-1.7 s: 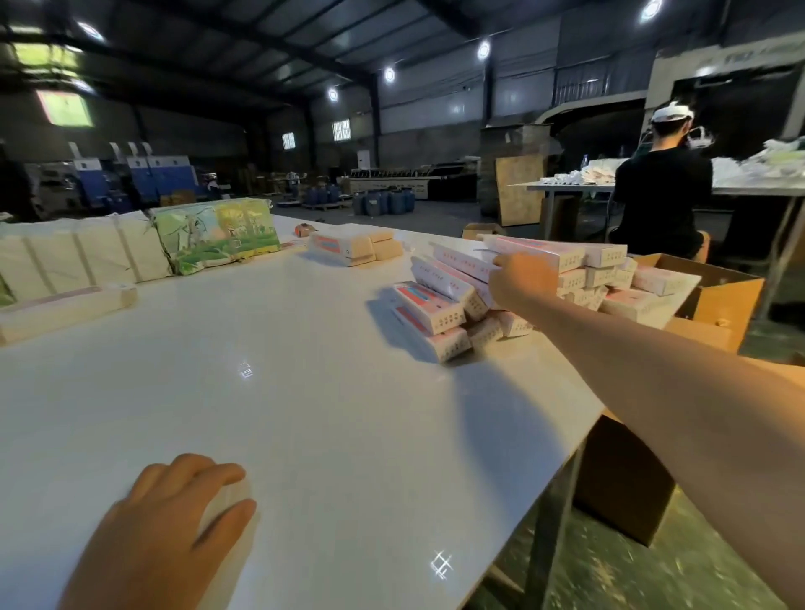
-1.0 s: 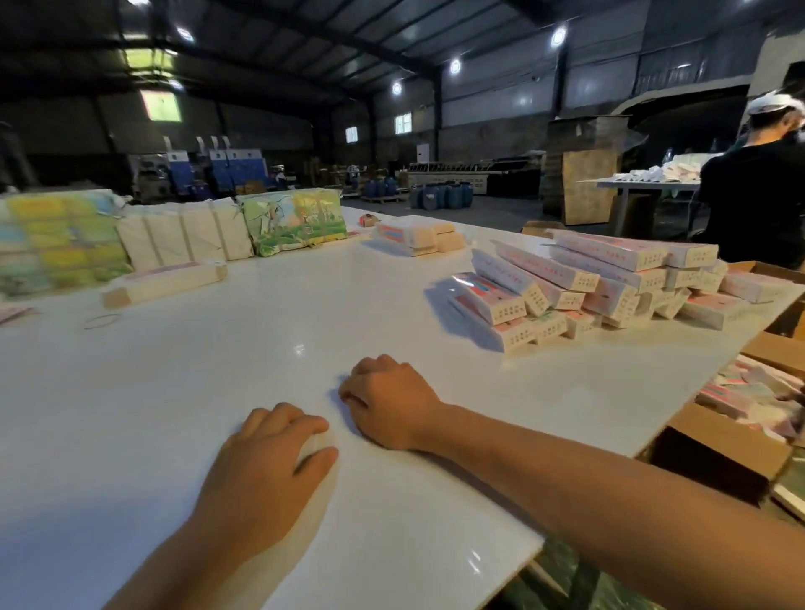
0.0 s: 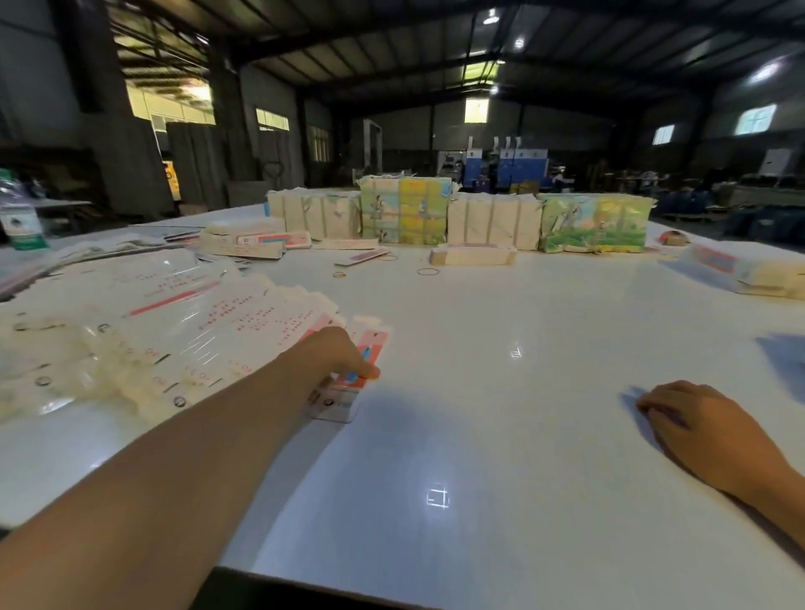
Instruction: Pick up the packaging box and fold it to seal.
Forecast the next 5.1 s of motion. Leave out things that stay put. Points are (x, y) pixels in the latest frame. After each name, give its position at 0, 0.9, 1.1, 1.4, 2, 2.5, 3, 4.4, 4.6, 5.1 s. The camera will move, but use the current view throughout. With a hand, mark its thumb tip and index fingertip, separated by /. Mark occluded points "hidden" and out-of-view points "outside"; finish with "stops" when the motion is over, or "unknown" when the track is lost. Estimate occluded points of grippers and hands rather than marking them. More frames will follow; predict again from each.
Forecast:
pink and white toothbrush box: (350, 371) (505, 349) (542, 407) (548, 405) (560, 387) (538, 394) (536, 397) (525, 407) stops
left hand: (380, 373)/(342, 362) (545, 360)/(495, 325) (580, 439)/(541, 378) (581, 435)/(543, 380) (600, 401)/(587, 383) (609, 416)/(559, 370) (616, 417)/(565, 369) (643, 422)/(581, 363) (638, 421)/(581, 361) (623, 421)/(591, 358)
right hand: (644, 403)/(655, 430) (656, 405)/(654, 423) (651, 413)/(642, 412) (654, 406)/(645, 399) (647, 377)/(640, 374) (643, 381)/(647, 354) (649, 384)/(622, 383) (643, 380)/(611, 369) (646, 383)/(614, 371) (646, 381)/(616, 392)

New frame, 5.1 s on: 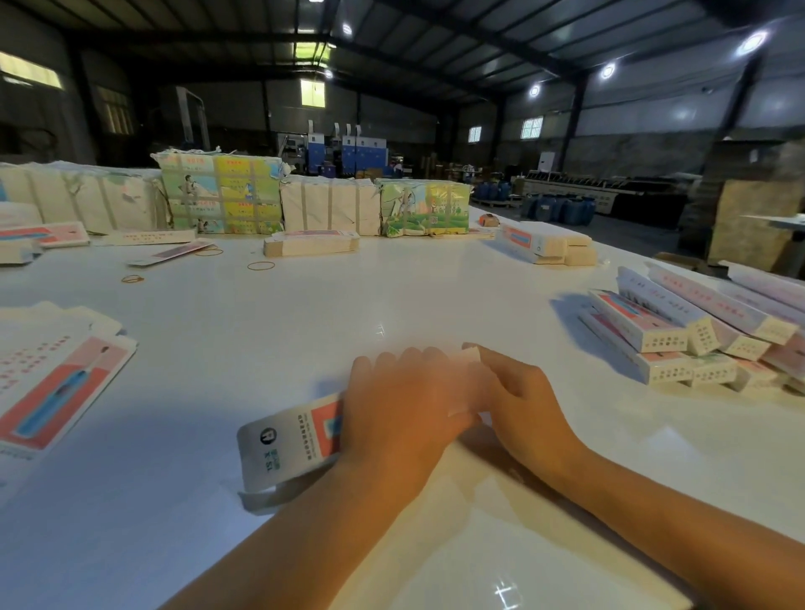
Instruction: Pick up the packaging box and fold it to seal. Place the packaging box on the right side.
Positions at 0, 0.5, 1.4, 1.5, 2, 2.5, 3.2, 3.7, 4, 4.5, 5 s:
pink and white toothbrush box: (367, 416) (357, 409) (353, 412) (353, 413) (768, 249) (767, 299) stops
pink and white toothbrush box: (42, 396) (42, 396) (42, 396) (42, 396) (42, 396) (42, 396) (42, 396) outside (64, 363) (425, 422) (403, 414)
left hand: (462, 403)/(427, 346) (445, 396)/(410, 338) (449, 414)/(406, 381) (471, 406)/(410, 383) (455, 399)/(459, 395) (452, 413)/(446, 404) (186, 350)/(162, 338) (75, 394)/outside (90, 334)/(59, 310) (391, 377)/(392, 387) (376, 363)/(373, 378)
right hand: (476, 360)/(452, 376) (465, 360)/(447, 388) (454, 407)/(453, 324) (451, 420)/(438, 341) (777, 272)/(775, 280) (647, 248)/(629, 240) (487, 395)/(484, 409) (494, 397)/(488, 408) (490, 388)/(496, 401) (488, 392)/(477, 383) (472, 356)/(471, 373)

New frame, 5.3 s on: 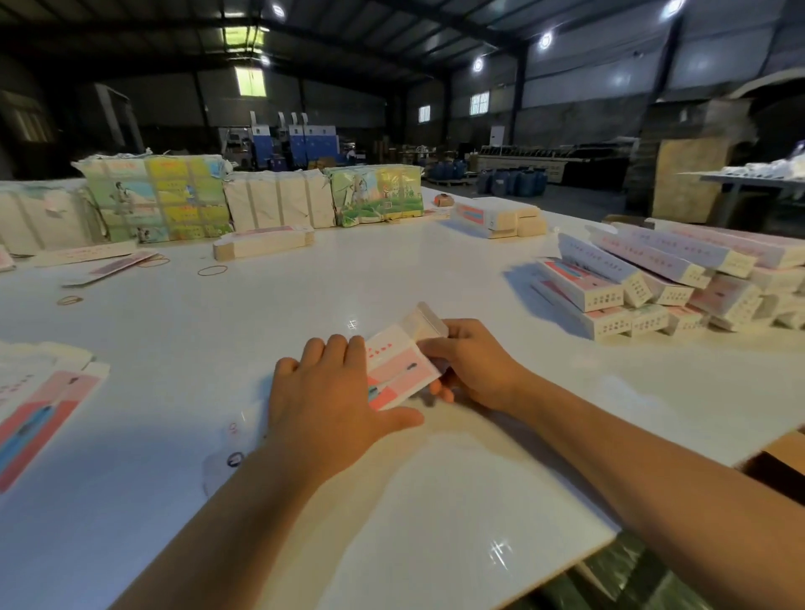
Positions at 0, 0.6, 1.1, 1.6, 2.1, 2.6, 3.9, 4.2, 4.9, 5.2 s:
pink and white toothbrush box: (346, 396) (316, 380) (317, 389) (318, 390) (319, 391) (323, 390) (296, 389) (320, 361) (700, 226) (707, 225)
left hand: (423, 407)/(363, 334) (392, 358)/(342, 334) (404, 368)/(353, 331) (405, 360)/(352, 336) (408, 355)/(364, 336) (418, 366)/(369, 324) (390, 350)/(345, 322) (381, 387)/(357, 319) (381, 413)/(385, 396) (389, 384)/(386, 380)
right hand: (421, 347)/(416, 362) (403, 334)/(391, 338) (412, 334)/(396, 321) (411, 323)/(427, 285) (404, 326)/(398, 340) (425, 323)/(401, 336) (397, 353)/(392, 296) (397, 374)/(390, 310) (723, 236)/(743, 223) (524, 228)/(513, 215)

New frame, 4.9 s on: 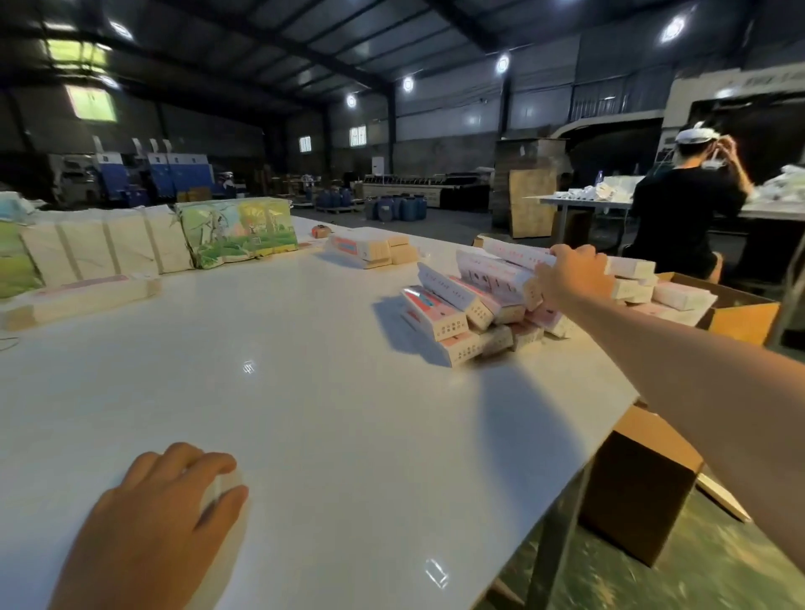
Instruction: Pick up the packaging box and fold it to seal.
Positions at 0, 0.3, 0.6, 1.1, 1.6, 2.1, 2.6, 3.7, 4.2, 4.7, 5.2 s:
pink and white toothbrush box: outside outside outside outside outside (20, 523) (120, 527) (93, 496) (107, 522) (113, 506) (138, 506)
left hand: (228, 513)/(231, 490) (221, 485)/(227, 472) (215, 486)/(217, 465) outside outside (95, 398)/(107, 404) (149, 438)/(149, 467) (228, 455)/(154, 431) (240, 472)/(176, 437) (252, 465)/(188, 437) (272, 451)/(208, 427)
right hand: (546, 262)/(558, 249) (369, 274)/(359, 260) (248, 440)/(250, 448) (260, 443)/(280, 467) (263, 442)/(272, 471) (271, 425)/(283, 440) (294, 371)/(271, 406) (279, 394)/(254, 390) (276, 398)/(271, 351) (277, 377)/(262, 376) (279, 376)/(267, 405)

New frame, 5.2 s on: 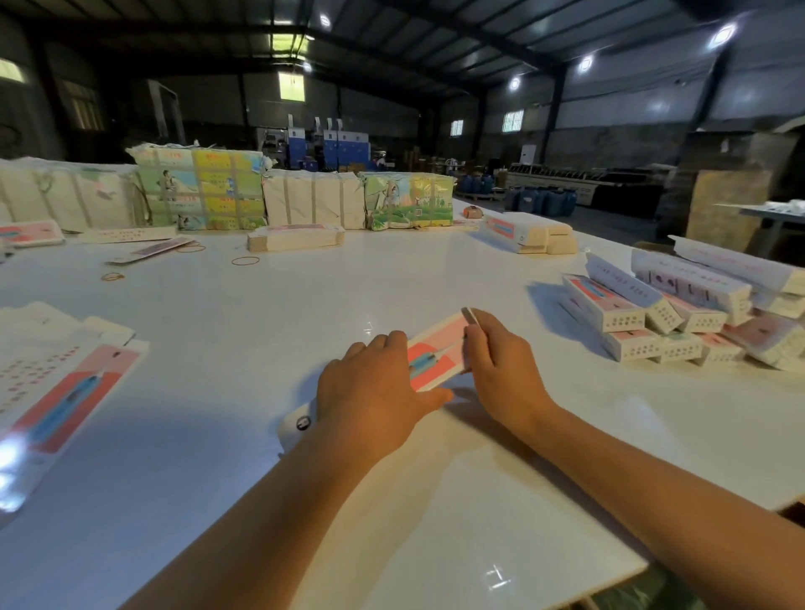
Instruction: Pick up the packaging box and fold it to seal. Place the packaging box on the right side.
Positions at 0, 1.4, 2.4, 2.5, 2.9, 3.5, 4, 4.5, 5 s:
pink and white toothbrush box: (387, 375) (377, 360) (434, 281) (495, 236) (668, 266) (666, 286) stops
pink and white toothbrush box: (53, 400) (53, 400) (53, 400) (53, 400) (53, 400) (53, 400) (53, 400) (42, 414) (353, 374)
left hand: (453, 378)/(405, 345) (434, 359)/(380, 335) (414, 368)/(404, 338) (429, 385)/(424, 357) (429, 379)/(430, 357) (405, 383)/(403, 365) (259, 351)/(239, 343) (90, 404)/(4, 373) (342, 333)/(342, 343)
right hand: (469, 318)/(456, 339) (465, 321)/(445, 320) (466, 337)/(474, 285) (502, 294)/(517, 262) (695, 272)/(691, 275) (417, 344)/(410, 348) (406, 367)/(415, 388) (411, 368)/(431, 390) (425, 363)/(419, 362)

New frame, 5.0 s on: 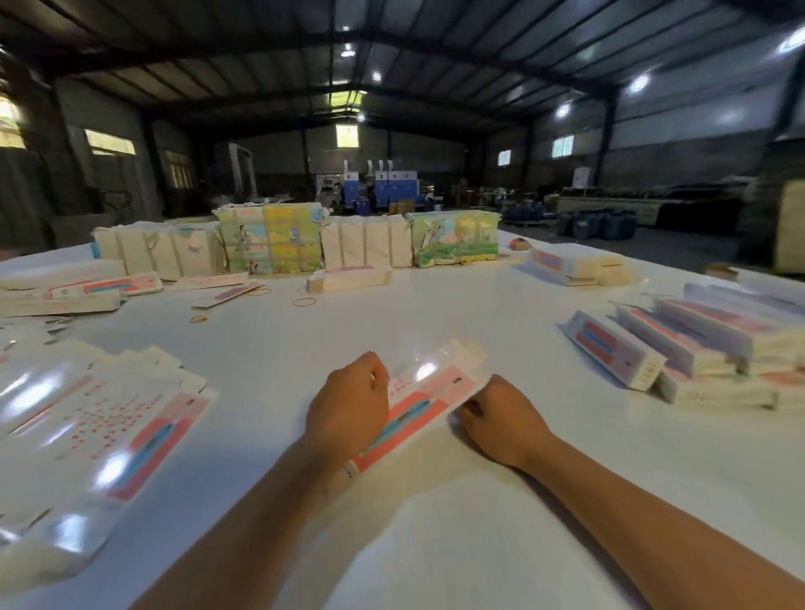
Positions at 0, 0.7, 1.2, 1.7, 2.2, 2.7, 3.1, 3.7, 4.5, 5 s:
pink and white toothbrush box: (392, 413) (401, 412) (388, 406) (390, 410) (397, 411) (388, 416) (393, 413) (394, 415) (392, 409) (376, 420)
left hand: (382, 374)/(382, 383) (450, 444)/(403, 373) (437, 417)/(396, 386) (437, 424)/(399, 391) (453, 422)/(407, 386) (440, 421)/(396, 388) (441, 416)/(403, 374) (445, 416)/(407, 368) (442, 407)/(398, 381) (436, 432)/(409, 366)
right hand: (460, 403)/(455, 401) (488, 381)/(479, 391) (468, 369)/(456, 371) (467, 371)/(453, 368) (471, 362)/(458, 356) (467, 360)/(453, 346) (473, 377)/(455, 359) (468, 367)/(453, 373) (469, 371)/(471, 370) (439, 430)/(429, 370)

